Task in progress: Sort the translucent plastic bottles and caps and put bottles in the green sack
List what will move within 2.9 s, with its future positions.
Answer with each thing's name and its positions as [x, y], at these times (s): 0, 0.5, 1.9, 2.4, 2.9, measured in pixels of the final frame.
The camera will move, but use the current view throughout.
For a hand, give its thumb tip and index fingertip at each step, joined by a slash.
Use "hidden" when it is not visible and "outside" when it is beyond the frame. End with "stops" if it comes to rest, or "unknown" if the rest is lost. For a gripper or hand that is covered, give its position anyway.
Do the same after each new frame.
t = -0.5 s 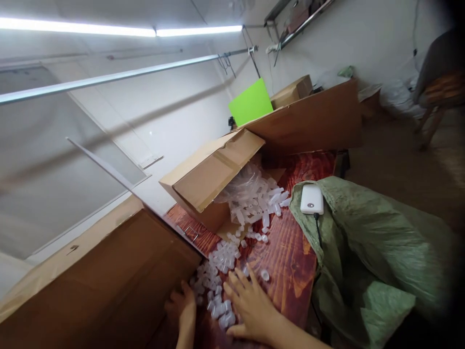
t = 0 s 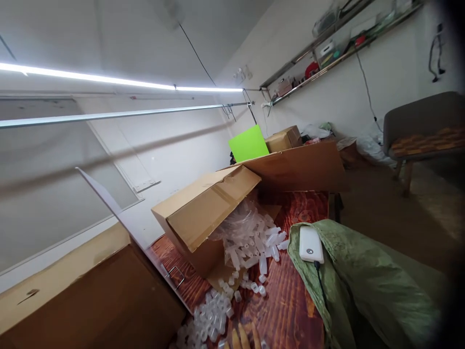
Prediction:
right hand: [226, 339]/[226, 339] outside/[222, 347] outside outside outside

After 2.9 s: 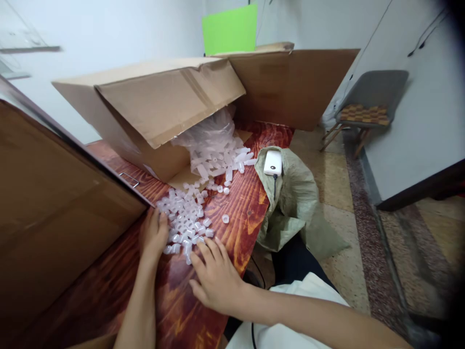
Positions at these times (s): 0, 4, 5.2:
translucent plastic bottle: hidden [308, 269] [308, 211]
translucent plastic bottle: hidden [300, 240] [278, 216]
left hand: [163, 214]/[163, 206] [305, 247]/[297, 252] [284, 221]/[282, 220]
right hand: [188, 282]/[190, 253] [325, 296]/[309, 262] [329, 230]/[322, 232]

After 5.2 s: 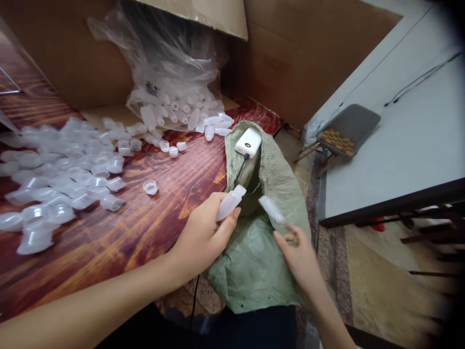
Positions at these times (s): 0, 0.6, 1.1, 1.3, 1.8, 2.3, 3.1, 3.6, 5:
translucent plastic bottle: [230, 203] [250, 239] [255, 250] [256, 256] [252, 265] [249, 271] [258, 269] [277, 223] hidden
translucent plastic cap: hidden [273, 254] [278, 252] [278, 260] [271, 275] [264, 284] [273, 279] [290, 238] hidden
left hand: [236, 211]/[234, 209] [241, 244]/[247, 239] [248, 257]/[255, 249] [255, 267]/[257, 260] [260, 250]/[244, 265] [252, 252]/[232, 263] [252, 248]/[234, 262] [248, 235]/[250, 220] [268, 257]/[251, 256]
right hand: [287, 236]/[277, 237] [276, 238]/[270, 245] [276, 251]/[278, 245] [270, 263]/[280, 255] [266, 283]/[266, 269] [271, 309]/[260, 265] [256, 275]/[257, 287] [269, 238]/[279, 230] [266, 185]/[251, 190]

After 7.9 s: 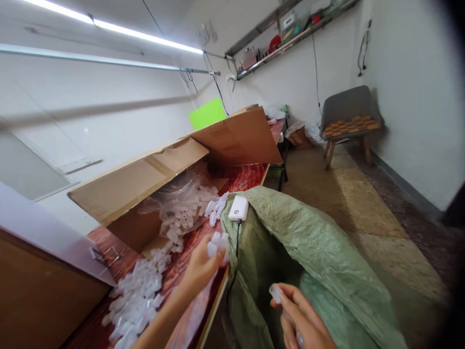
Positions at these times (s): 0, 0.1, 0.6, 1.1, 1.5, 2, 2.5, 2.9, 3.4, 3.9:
translucent plastic bottle: [222, 246] [247, 283] outside outside outside outside outside outside outside [278, 282]
translucent plastic bottle: [217, 240] [236, 277] outside outside outside outside outside outside outside [248, 336]
translucent plastic bottle: [211, 250] [229, 291] outside hidden hidden hidden hidden hidden hidden hidden
translucent plastic cap: hidden [277, 292] outside outside outside outside outside outside [293, 327] [289, 290]
left hand: [223, 250]/[220, 243] [246, 287]/[241, 273] outside outside outside outside outside outside outside [254, 348]/[255, 339]

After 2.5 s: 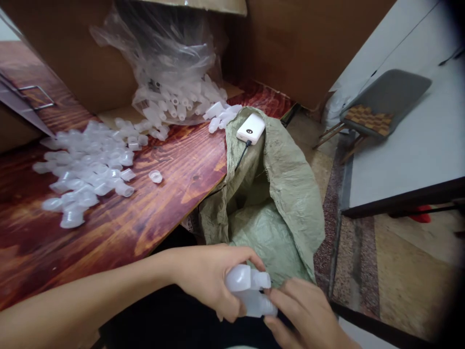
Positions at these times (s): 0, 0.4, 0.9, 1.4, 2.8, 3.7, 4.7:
translucent plastic bottle: [254, 303] [260, 316] [256, 321] [268, 205] hidden hidden hidden
translucent plastic bottle: [243, 278] [253, 301] [273, 321] [235, 232] [249, 285] [260, 203] hidden
translucent plastic bottle: hidden hidden hidden hidden hidden [224, 222] [246, 258]
translucent plastic cap: [270, 308] [273, 269] [275, 237] [277, 214] hidden hidden hidden
translucent plastic cap: hidden hidden hidden [298, 246] [267, 291] hidden hidden
left hand: [235, 322]/[263, 280] [242, 337]/[268, 293] outside/[282, 321] [242, 242]/[242, 235] [243, 303]/[248, 301] [244, 217]/[232, 230] [256, 246]/[242, 248]
right hand: [273, 319]/[267, 298] [266, 293]/[268, 316] [280, 302]/[276, 333] [288, 247]/[286, 240] [289, 335]/[272, 276] [281, 223]/[285, 218] [265, 268]/[264, 255]

